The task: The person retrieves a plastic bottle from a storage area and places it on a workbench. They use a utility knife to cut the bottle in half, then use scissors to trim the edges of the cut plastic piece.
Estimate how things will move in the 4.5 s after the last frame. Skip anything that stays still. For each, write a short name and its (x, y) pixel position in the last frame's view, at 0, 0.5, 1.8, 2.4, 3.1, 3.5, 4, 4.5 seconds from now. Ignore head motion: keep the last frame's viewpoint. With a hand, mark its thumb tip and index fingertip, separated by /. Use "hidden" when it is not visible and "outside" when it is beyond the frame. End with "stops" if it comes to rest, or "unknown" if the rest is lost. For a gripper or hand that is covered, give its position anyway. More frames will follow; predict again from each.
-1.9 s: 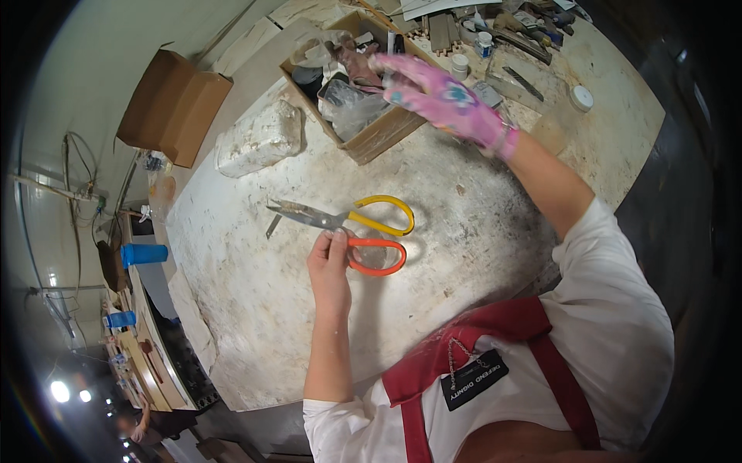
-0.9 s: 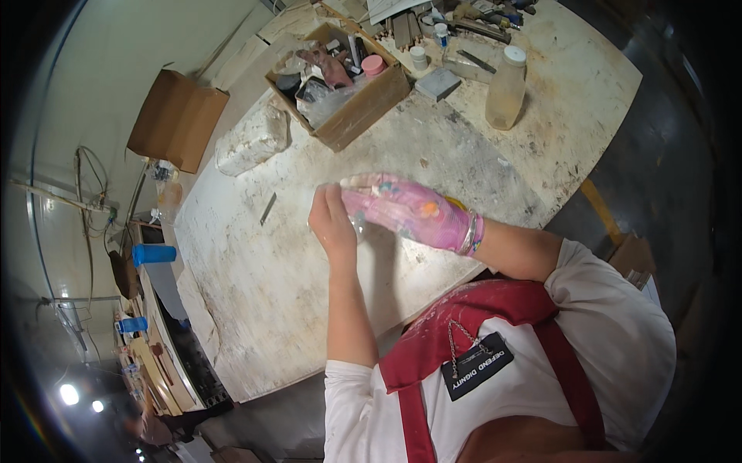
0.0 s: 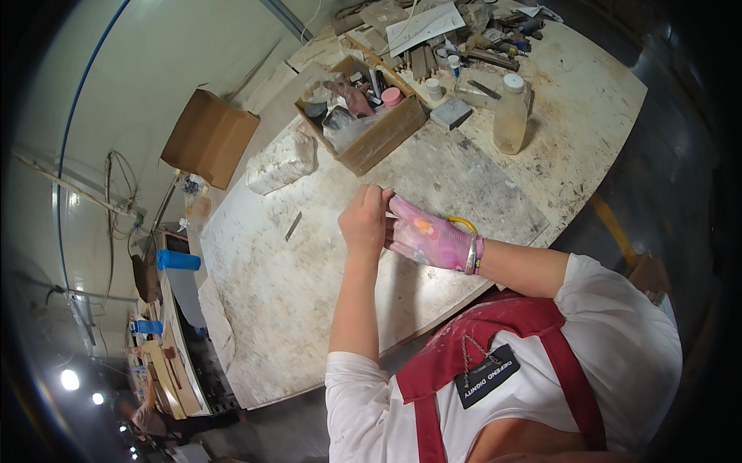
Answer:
scissors with orange and yellow handles: (452, 221) (452, 221) (452, 221) (452, 221) (452, 221) (452, 221) (404, 209) (428, 247)
pink floral glove: (427, 236) (438, 212) (405, 164) (378, 206) (288, 92) (302, 103) (320, 118) (320, 118)
left hand: (387, 191)/(377, 200) (366, 185)/(380, 179) (362, 185)/(362, 181) (335, 181)/(345, 178) (268, 83)/(273, 83) (314, 126)/(314, 125) (331, 252)/(318, 237) (366, 241)/(337, 224)
right hand: (394, 237)/(380, 213) (409, 183)/(386, 181) (389, 162)/(376, 137) (365, 193)/(345, 187) (471, 210)/(462, 209) (470, 226)/(467, 221) (455, 249)/(451, 228) (470, 241)/(472, 234)

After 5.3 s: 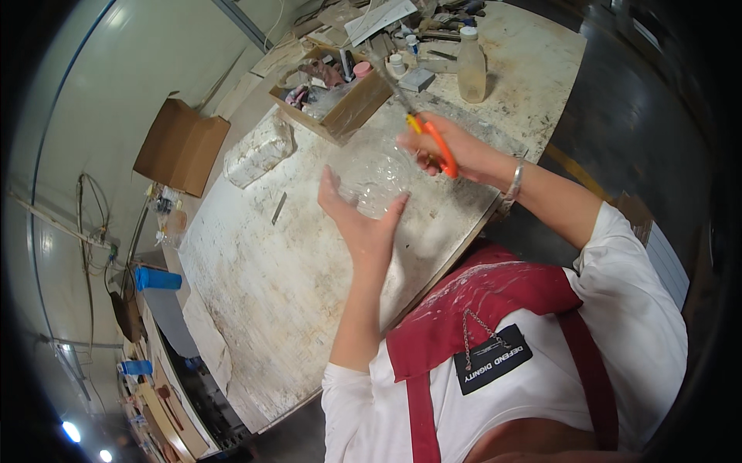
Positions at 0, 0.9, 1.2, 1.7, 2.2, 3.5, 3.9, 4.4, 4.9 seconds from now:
scissors with orange and yellow handles: (412, 116) (471, 121) (464, 148) (452, 147) (454, 145) (459, 133) (460, 136) (457, 136) (454, 140)
clear plastic bottle half: (374, 176) (342, 158) (367, 141) (382, 137) (378, 138) (396, 157) (394, 165) (392, 169) (389, 176)
left hand: (397, 198)/(325, 169) (316, 187)/(327, 159) (360, 178)/(323, 151) (396, 184)/(323, 152) (378, 178)/(328, 148) (351, 171)/(384, 145) (340, 169)/(389, 150) (341, 171)/(390, 154) (347, 172)/(401, 165)
right hand: (404, 140)/(412, 140) (462, 151)/(478, 142) (459, 179)/(477, 171) (446, 185)/(471, 166) (452, 178)/(480, 158) (460, 169)/(486, 142) stops

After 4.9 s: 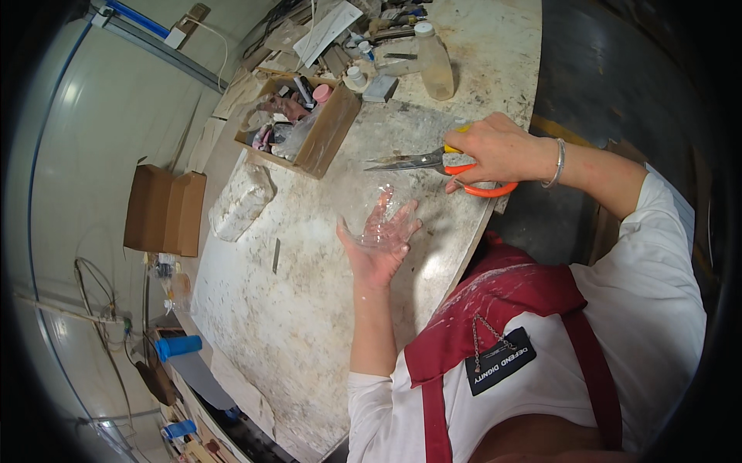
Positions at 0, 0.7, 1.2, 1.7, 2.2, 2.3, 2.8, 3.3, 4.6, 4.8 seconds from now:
scissors with orange and yellow handles: (438, 160) (444, 169) (428, 176) (429, 175) (418, 185) (421, 184) (428, 181) (426, 178) (428, 179) (437, 172)
clear plastic bottle half: (378, 211) (363, 216) (362, 218) (373, 220) (364, 232) (367, 232) (360, 216) (367, 230) (365, 243) (343, 249)
left hand: (335, 215)/(387, 192) (343, 264)/(326, 201) (322, 247)/(335, 204) (325, 232)/(362, 199) (317, 236)/(357, 210) (316, 240)/(357, 209) (338, 247)/(335, 204) (325, 249)/(354, 208) (318, 252)/(375, 222) (295, 265)/(349, 230)
right hand: (454, 189)/(472, 152) (452, 205)/(476, 170) (438, 211)/(459, 173) (442, 208)/(463, 170) (433, 212)/(448, 179) (434, 214)/(449, 181) (437, 218)/(453, 178) (438, 213)/(455, 175) (423, 198)/(451, 190) (434, 187)/(459, 176)

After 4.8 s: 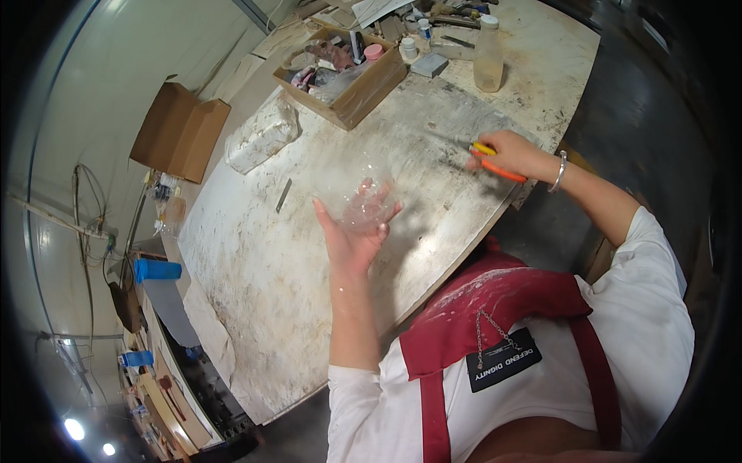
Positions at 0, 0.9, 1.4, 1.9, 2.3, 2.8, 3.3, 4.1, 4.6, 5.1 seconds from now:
scissors with orange and yellow handles: (471, 148) (442, 137) (401, 126) (402, 125) (398, 126) (391, 122) (372, 133) (393, 138) (397, 144) (407, 148)
clear plastic bottle half: (359, 197) (321, 214) (353, 212) (310, 183) (303, 173) (336, 186) (385, 195) (329, 166) (337, 167) (345, 167)
left hand: (308, 200)/(370, 181) (282, 224)/(332, 193) (298, 208)/(361, 183) (271, 205)/(305, 173) (292, 200)/(270, 183) (346, 207)/(285, 191) (330, 213)/(368, 171) (300, 184)/(315, 167) unknown
right hand: (465, 161)/(489, 159) (449, 164)/(464, 146) (418, 151)/(429, 120) (408, 155)/(428, 133) (406, 155)/(429, 133) (380, 148)/(391, 149) (397, 154)/(391, 138) (415, 173)/(431, 126) (416, 181)/(445, 137) (424, 185)/(449, 144)

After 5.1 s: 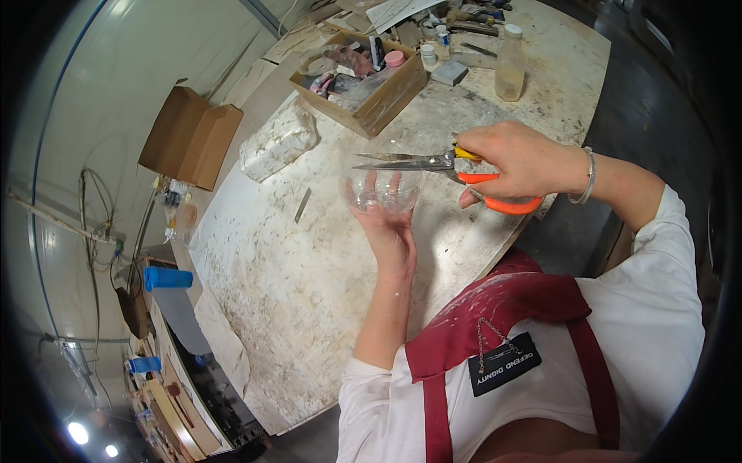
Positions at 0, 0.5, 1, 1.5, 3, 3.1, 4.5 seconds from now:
scissors with orange and yellow handles: (446, 163) (454, 166) (474, 170) (474, 158) (460, 160) (461, 160) (456, 153)
clear plastic bottle half: (378, 181) (385, 180) (400, 179) (407, 169) (406, 169) (406, 169) (396, 168)
left hand: (371, 203)/(348, 179) (388, 203)/(348, 180) (361, 191)/(370, 162) (383, 185)/(378, 158) (403, 185)/(369, 170) (402, 184)/(369, 170) (402, 180)/(360, 169)
right hand: (465, 202)/(486, 160) (471, 204)/(493, 160) (496, 206)/(507, 159) (493, 197)/(510, 151) (480, 193)/(494, 152) (482, 195)/(493, 152) (472, 189)/(493, 148)

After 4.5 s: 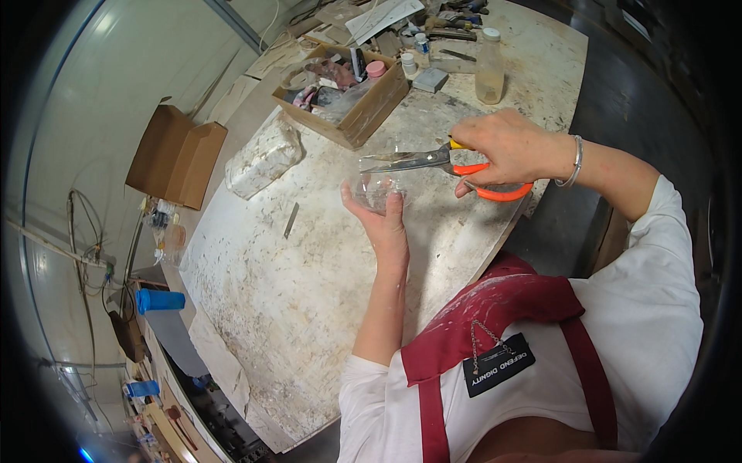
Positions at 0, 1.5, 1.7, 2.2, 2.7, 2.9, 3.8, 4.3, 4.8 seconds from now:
scissors with orange and yellow handles: (443, 157) (455, 186) (452, 174) (446, 174) (440, 180) (438, 178) (440, 167) (447, 146) (448, 148)
clear plastic bottle half: (384, 177) (385, 189) (390, 190) (387, 193) (384, 193) (382, 190) (378, 176) (369, 159) (375, 159)
left hand: (391, 189)/(347, 181) (331, 200)/(371, 166) (345, 196)/(372, 177) (348, 197)/(370, 181) (352, 205)/(356, 186) (353, 201)/(352, 185) (358, 192)/(349, 176) (358, 174)/(349, 163) (359, 170)/(352, 160)
right hand: (461, 192)/(478, 150) (481, 215)/(487, 168) (474, 209)/(480, 161) (469, 206)/(481, 162) (461, 212)/(474, 170) (460, 212)/(468, 166) (456, 203)/(473, 163) (463, 186)/(479, 146) (463, 182)/(486, 146)

